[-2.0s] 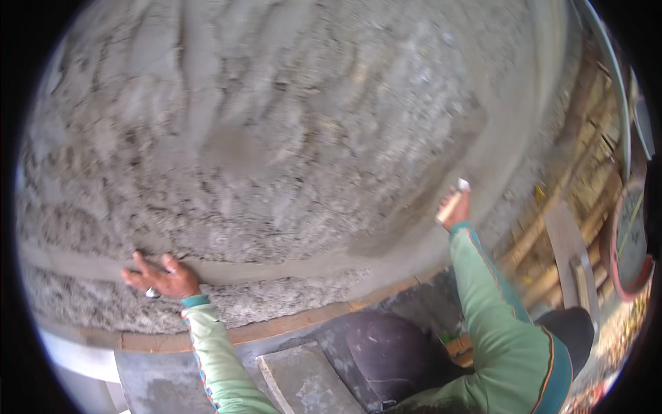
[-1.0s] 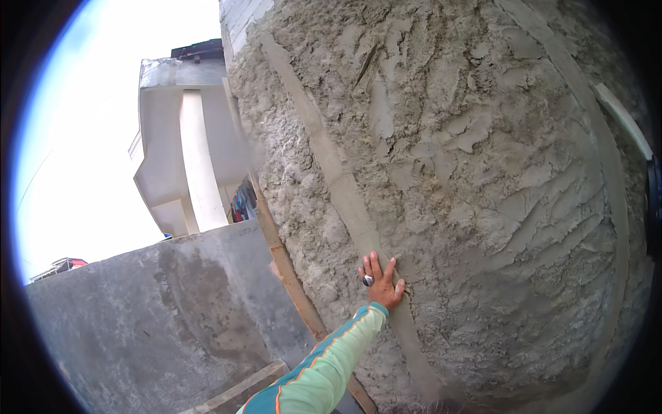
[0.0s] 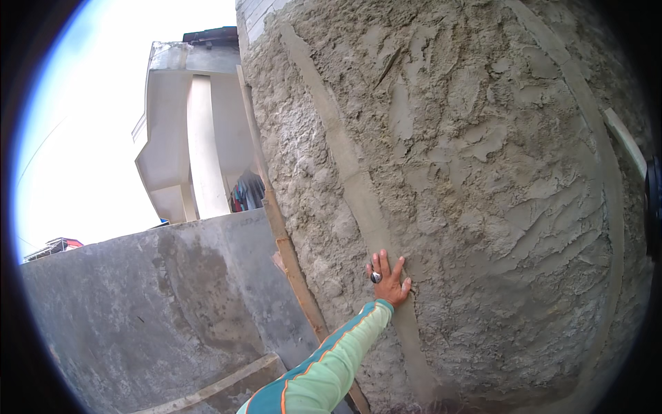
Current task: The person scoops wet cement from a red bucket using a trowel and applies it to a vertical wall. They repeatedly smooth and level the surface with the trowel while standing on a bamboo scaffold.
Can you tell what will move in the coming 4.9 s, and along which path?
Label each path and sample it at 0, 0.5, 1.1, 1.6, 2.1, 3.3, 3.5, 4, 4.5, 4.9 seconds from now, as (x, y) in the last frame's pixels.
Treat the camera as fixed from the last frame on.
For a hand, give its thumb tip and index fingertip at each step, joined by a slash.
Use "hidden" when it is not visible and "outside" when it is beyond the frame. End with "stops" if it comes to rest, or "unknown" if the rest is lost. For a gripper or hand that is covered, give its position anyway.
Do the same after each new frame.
small pointed trowel with wooden handle: hidden hidden outside outside (498, 412) (496, 413) (511, 405) outside (505, 408) (506, 409)
left hand: (409, 280)/(402, 259) (410, 279)/(402, 258) (408, 277)/(398, 256) (404, 272)/(393, 250) (405, 271)/(394, 248) unknown
right hand: outside outside outside outside (499, 412)/(490, 412) (497, 413)/(489, 413) (513, 405)/(505, 405) outside (504, 409)/(495, 411) (503, 410)/(497, 413)

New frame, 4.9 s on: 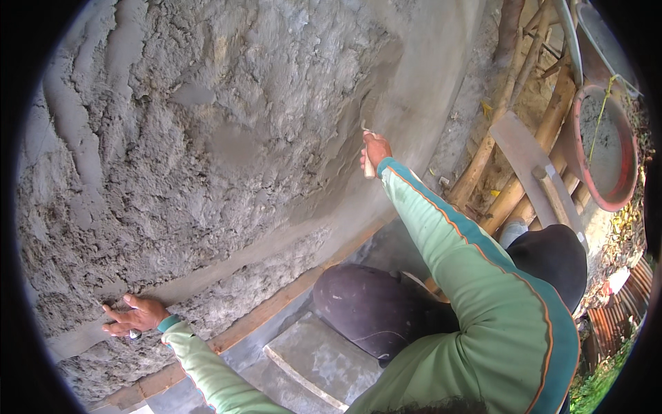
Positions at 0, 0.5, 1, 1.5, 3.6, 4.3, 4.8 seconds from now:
small pointed trowel with wooden handle: (365, 129) (357, 135) (365, 149) (372, 140) (346, 143) (358, 123) (350, 127)
right hand: (365, 134)/(364, 141) (357, 136)/(355, 146) (362, 153)/(365, 157) (371, 142)/(372, 147) (350, 146)/(344, 156) (362, 124)/(352, 135) (354, 126)/(350, 137)

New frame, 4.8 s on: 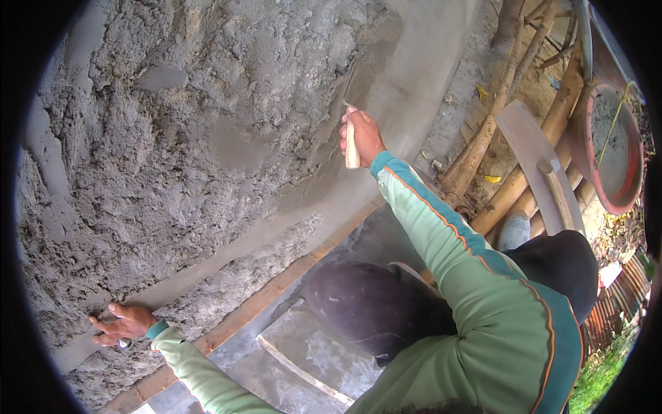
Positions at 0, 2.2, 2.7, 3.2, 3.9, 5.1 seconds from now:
small pointed trowel with wooden handle: (349, 107) (643, 179) (616, 179) hidden (447, 47) (497, 46)

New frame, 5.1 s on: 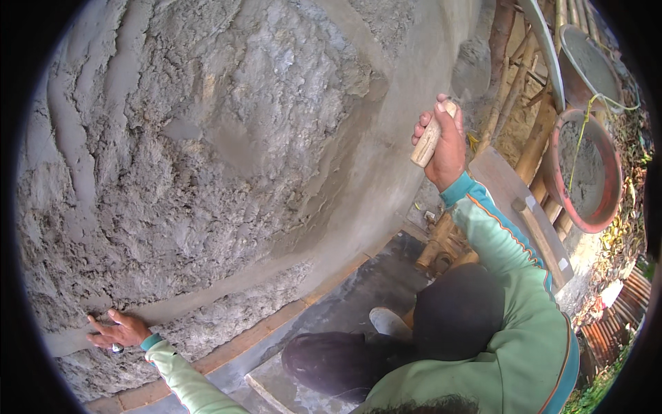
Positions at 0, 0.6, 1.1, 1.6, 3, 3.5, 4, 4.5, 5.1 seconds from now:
small pointed trowel with wooden handle: (455, 99) (414, 138) (367, 109) (369, 104) (362, 100) (370, 133) (384, 121) (378, 139) (397, 134)
right hand: (433, 104)/(429, 99) (403, 145)/(409, 144) (370, 116)/(367, 119) (373, 105)/(363, 115) (368, 106)/(362, 117) (367, 136)/(369, 144) (382, 128)/(380, 136) (377, 139)/(379, 144) (396, 135)/(398, 145)

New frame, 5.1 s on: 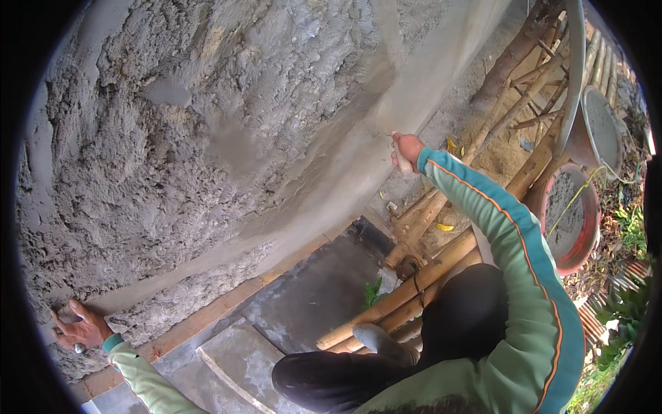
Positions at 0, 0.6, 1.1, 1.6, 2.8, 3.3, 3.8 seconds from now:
small pointed trowel with wooden handle: (391, 131) (347, 123) (368, 140) (380, 103) (395, 137) (350, 117) (335, 153)
right hand: (391, 133)/(390, 142) (346, 124)/(341, 133) (361, 142)/(360, 146) (363, 105)/(369, 108) (378, 140)/(384, 137) (353, 125)/(340, 130) (342, 152)/(326, 158)

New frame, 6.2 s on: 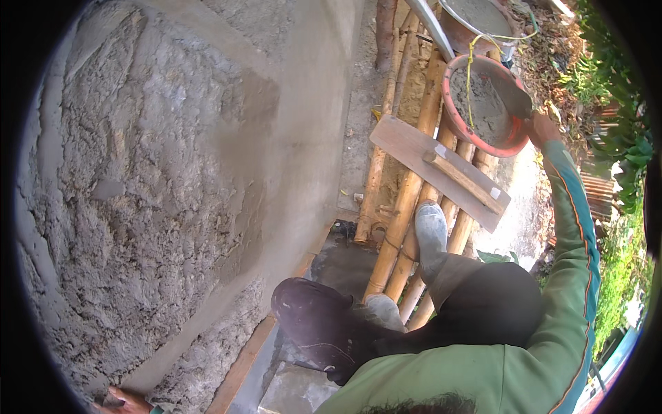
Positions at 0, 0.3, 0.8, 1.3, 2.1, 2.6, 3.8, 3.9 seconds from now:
small pointed trowel with wooden handle: (521, 108) (502, 124) (514, 123) (360, 107) (271, 155) (245, 208) (243, 112) (256, 97)
right hand: (528, 120)/(535, 119) (497, 133)/(504, 141) (526, 134)/(520, 141) (335, 127)/(341, 123) (275, 159)/(270, 164) (248, 211)/(245, 220) (254, 123)/(258, 132) (267, 109)/(273, 115)

